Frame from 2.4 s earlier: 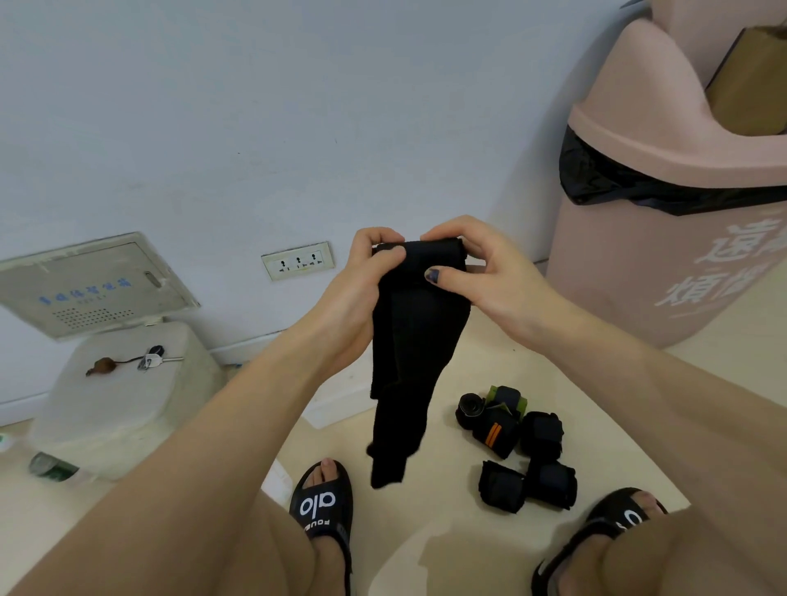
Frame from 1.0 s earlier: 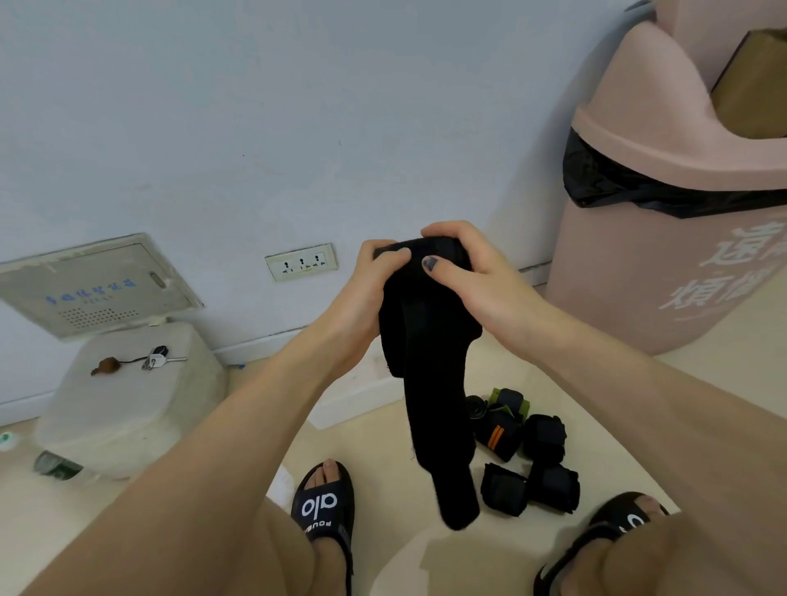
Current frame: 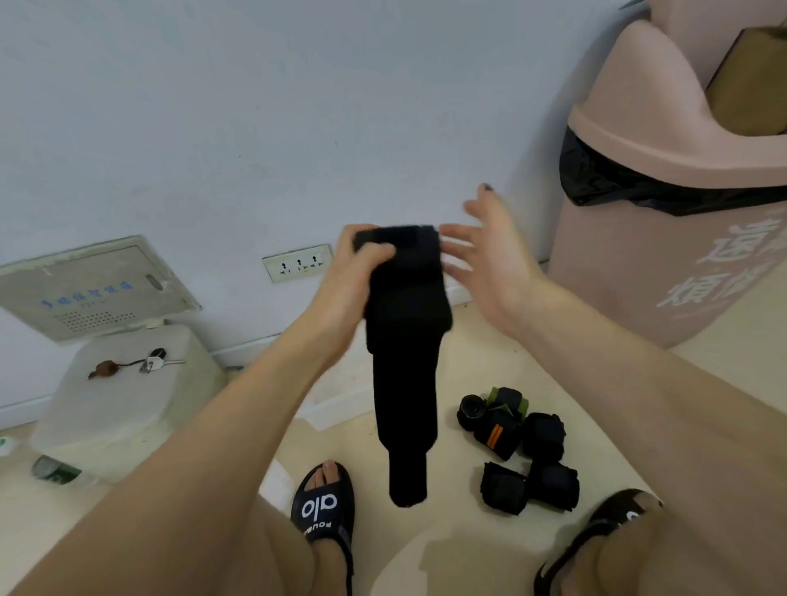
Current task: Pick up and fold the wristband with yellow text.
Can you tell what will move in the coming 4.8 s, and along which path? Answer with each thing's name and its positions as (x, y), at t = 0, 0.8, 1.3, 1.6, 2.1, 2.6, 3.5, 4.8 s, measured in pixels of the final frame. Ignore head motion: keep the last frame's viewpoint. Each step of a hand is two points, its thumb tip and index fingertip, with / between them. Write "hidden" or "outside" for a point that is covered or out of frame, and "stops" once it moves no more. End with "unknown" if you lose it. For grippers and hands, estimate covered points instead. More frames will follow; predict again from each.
left hand: (397, 248)/(394, 240) (400, 277)/(404, 246) (393, 266)/(393, 245) (388, 275)/(392, 243) (392, 273)/(394, 238) (388, 260)/(393, 253) (407, 271)/(401, 254) (407, 244)/(406, 258)
right hand: (463, 194)/(439, 211) (415, 241)/(404, 250) (407, 262)/(404, 244) (406, 251)/(402, 247) (410, 241)/(402, 250) (405, 256)/(399, 240) (414, 237)/(409, 267) (404, 244)/(403, 238)

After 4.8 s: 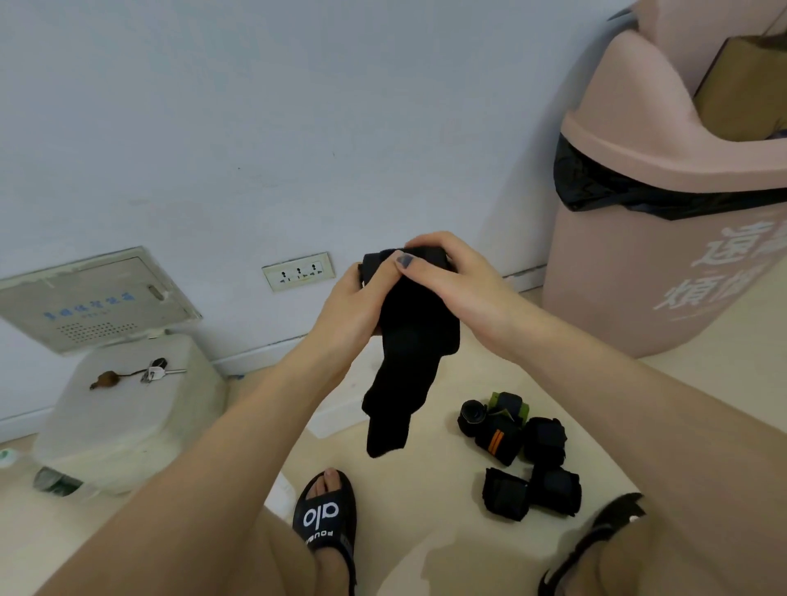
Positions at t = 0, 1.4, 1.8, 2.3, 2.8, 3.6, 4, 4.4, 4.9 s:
black wristband with yellow text: (414, 320) (391, 314) (389, 308) (398, 314) (394, 312) (390, 306) (394, 302) (387, 301) (385, 296)
left hand: (403, 252)/(402, 266) (382, 267)/(397, 262) (376, 279)/(392, 251) (389, 247)/(399, 262) (396, 281)/(386, 256) (385, 272)/(390, 267) (389, 262)/(410, 277) (374, 269)/(370, 259) (396, 261)/(388, 261)
right hand: (400, 252)/(399, 246) (395, 282)/(405, 243) (405, 256)/(400, 254) (398, 277)/(398, 246) (395, 258)/(395, 269) (390, 316)/(393, 243) (402, 264)/(406, 237) (472, 194)/(461, 196) (459, 203)/(437, 208)

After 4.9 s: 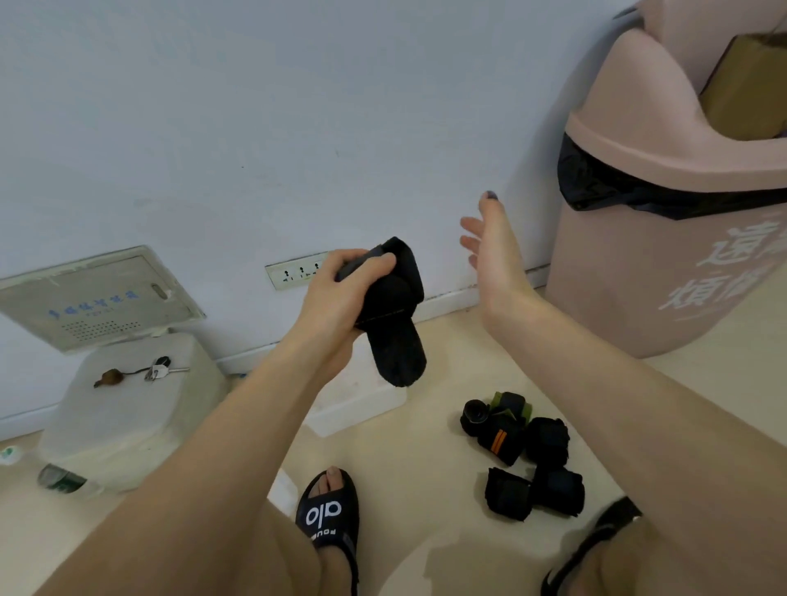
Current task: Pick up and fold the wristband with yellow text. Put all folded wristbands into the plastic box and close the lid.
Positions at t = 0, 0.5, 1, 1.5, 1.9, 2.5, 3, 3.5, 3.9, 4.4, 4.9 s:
black wristband with yellow text: (389, 295) (385, 285) (390, 270) (419, 300) (441, 341) (455, 420) (436, 421) (450, 443) (467, 451) (379, 359) (338, 374)
rolled black wristband: (558, 489) (558, 489) (558, 489) (558, 489) (558, 489) (558, 489) (558, 489) (547, 475) (547, 488) (499, 390) (365, 361)
left hand: (400, 260)/(392, 261) (386, 240)/(372, 244) (397, 257)/(382, 264) (396, 263)/(430, 277) (415, 291)/(446, 311) (455, 394)/(453, 402) (440, 431)/(421, 406) (444, 464)/(439, 432) (458, 470)/(454, 435) (372, 379)/(365, 351) (329, 378)/(327, 361)
right hand: (464, 202)/(441, 208) (387, 277)/(373, 310) (404, 299)/(389, 254) (421, 262)/(410, 271) (445, 286)/(446, 256) (461, 451)/(462, 392) (444, 453)/(447, 402) (563, 513)/(560, 474) (556, 512)/(554, 471) (510, 411)/(507, 388) (375, 360)/(365, 343)

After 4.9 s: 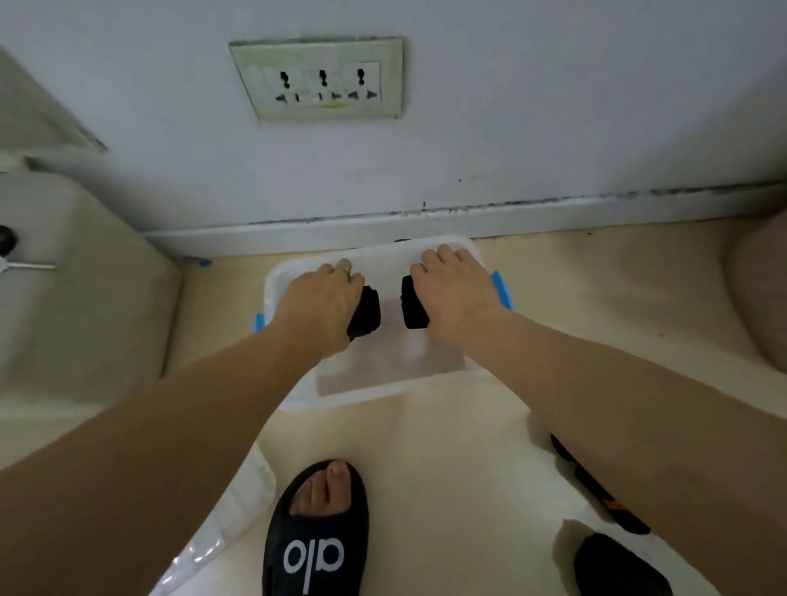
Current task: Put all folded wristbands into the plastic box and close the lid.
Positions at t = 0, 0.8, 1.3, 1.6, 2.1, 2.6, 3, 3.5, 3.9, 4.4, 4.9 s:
black wristband with yellow text: (363, 311) (347, 310) stops
rolled black wristband: (619, 569) (619, 569) (619, 569) (619, 569) outside (673, 528) (387, 311) (363, 357) (354, 356) stops
black wristband with orange stripes: (617, 510) (617, 510) (619, 480) (602, 482) (628, 477) (721, 416) (457, 287) (426, 347) (432, 346) (440, 345) (440, 345)
green and black wristband: (646, 434) (646, 434) (646, 434) (646, 434) (646, 434) (646, 434) (646, 434) (646, 434) (646, 434) (660, 440) (669, 428)
black wristband with gray tab: (706, 509) (706, 509) (706, 509) (706, 509) (706, 509) (706, 509) (706, 509) (706, 509) (706, 509) (688, 503) (725, 468)
left hand: (348, 320)/(347, 288) (510, 326)/(525, 299) (598, 471)/(623, 422) (614, 479)/(631, 443) outside/(641, 550) (661, 572)/(682, 494) (383, 347)/(380, 293) (352, 367)/(360, 322) (545, 337)/(538, 305) (637, 475)/(654, 403) (656, 442)/(676, 397)
right hand: (437, 307)/(422, 270) (571, 273)/(553, 244) (630, 475)/(639, 450) (615, 522)/(633, 475) (634, 499)/(646, 447) (730, 455)/(717, 371) (470, 302)/(455, 256) (439, 332)/(427, 314) (597, 299)/(576, 271) (698, 550)/(697, 480) (718, 488)/(745, 447)

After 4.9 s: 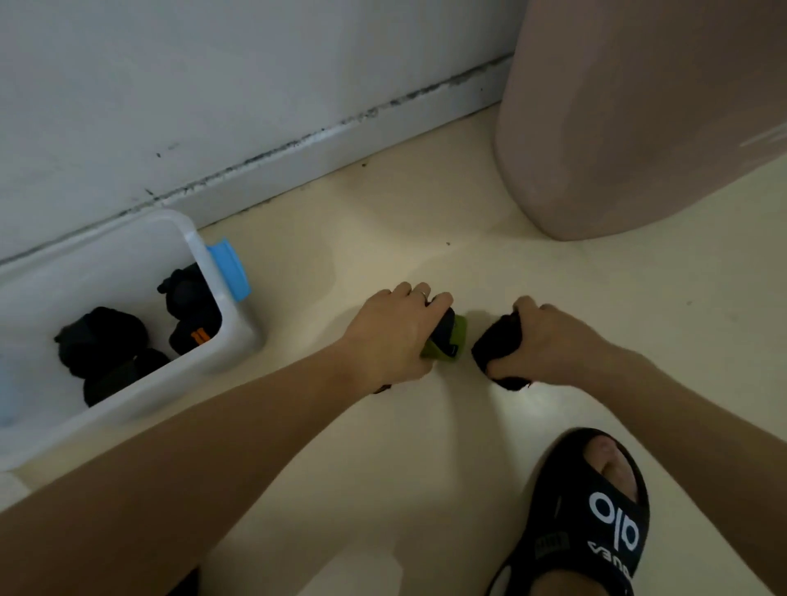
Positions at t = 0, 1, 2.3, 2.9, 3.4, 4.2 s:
green and black wristband: (443, 334) (66, 329) (52, 366) stops
black wristband with gray tab: (502, 351) (149, 291) (164, 284) stops
narrow rolled black wristband: hidden hidden (363, 359) (155, 329) (147, 346) (154, 348)
clear plastic lid with blue handle: (11, 489) (11, 489) (11, 489) (11, 489) (11, 489) outside
left hand: (431, 352)/(440, 304) (63, 365)/(33, 302) (337, 384)/(341, 335) (178, 350)/(172, 302) (138, 358)/(152, 340) (80, 559)/(78, 532)
right hand: (487, 375)/(513, 326) (111, 281)/(152, 254) (357, 370)/(359, 347) (170, 319)/(150, 305) (152, 340)/(146, 330) outside

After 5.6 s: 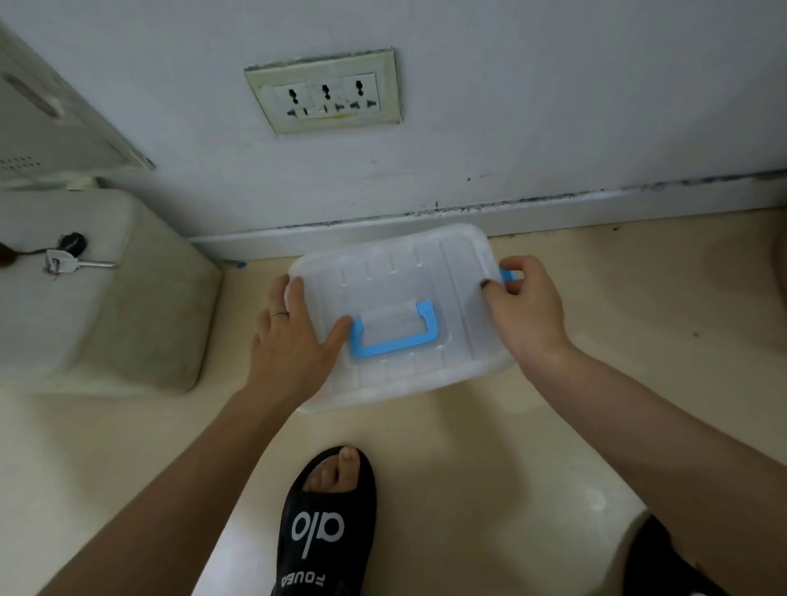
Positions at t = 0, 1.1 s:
clear plastic lid with blue handle: (396, 316) (386, 302)
left hand: (346, 319)/(294, 280) (309, 297)/(284, 308)

